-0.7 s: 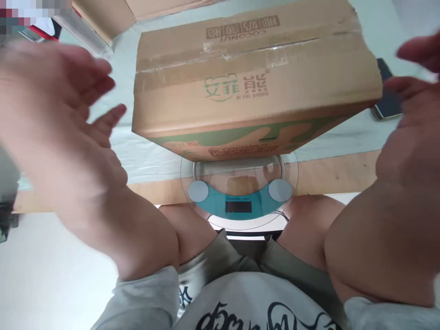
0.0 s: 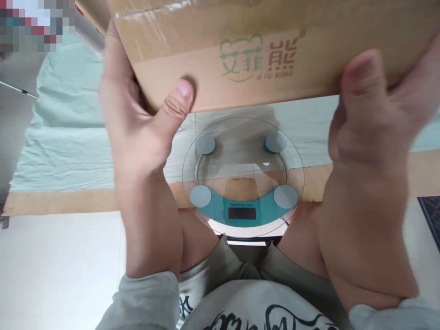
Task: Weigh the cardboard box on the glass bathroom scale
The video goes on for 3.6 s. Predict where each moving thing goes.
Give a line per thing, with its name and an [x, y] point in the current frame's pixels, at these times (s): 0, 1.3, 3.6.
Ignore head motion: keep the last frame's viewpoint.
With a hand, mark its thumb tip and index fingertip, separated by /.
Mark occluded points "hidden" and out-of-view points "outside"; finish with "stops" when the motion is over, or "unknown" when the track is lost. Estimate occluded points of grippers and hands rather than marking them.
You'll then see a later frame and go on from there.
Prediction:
brown cardboard box with green print: [261, 48] [239, 59] [237, 51]
left hand: [189, 113]/[181, 11] [194, 89]/[183, 66] [171, 98]/[161, 83]

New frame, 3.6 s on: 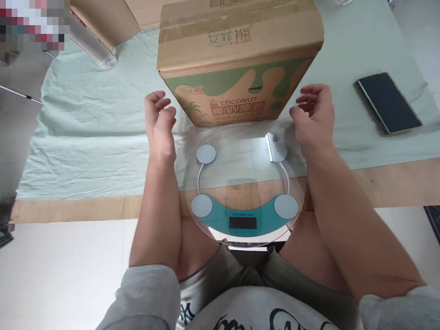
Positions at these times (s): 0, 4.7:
brown cardboard box with green print: [238, 62] [244, 70]
left hand: [173, 109]/[164, 95] [142, 126]/[161, 59]
right hand: [292, 110]/[298, 85] [303, 114]/[319, 48]

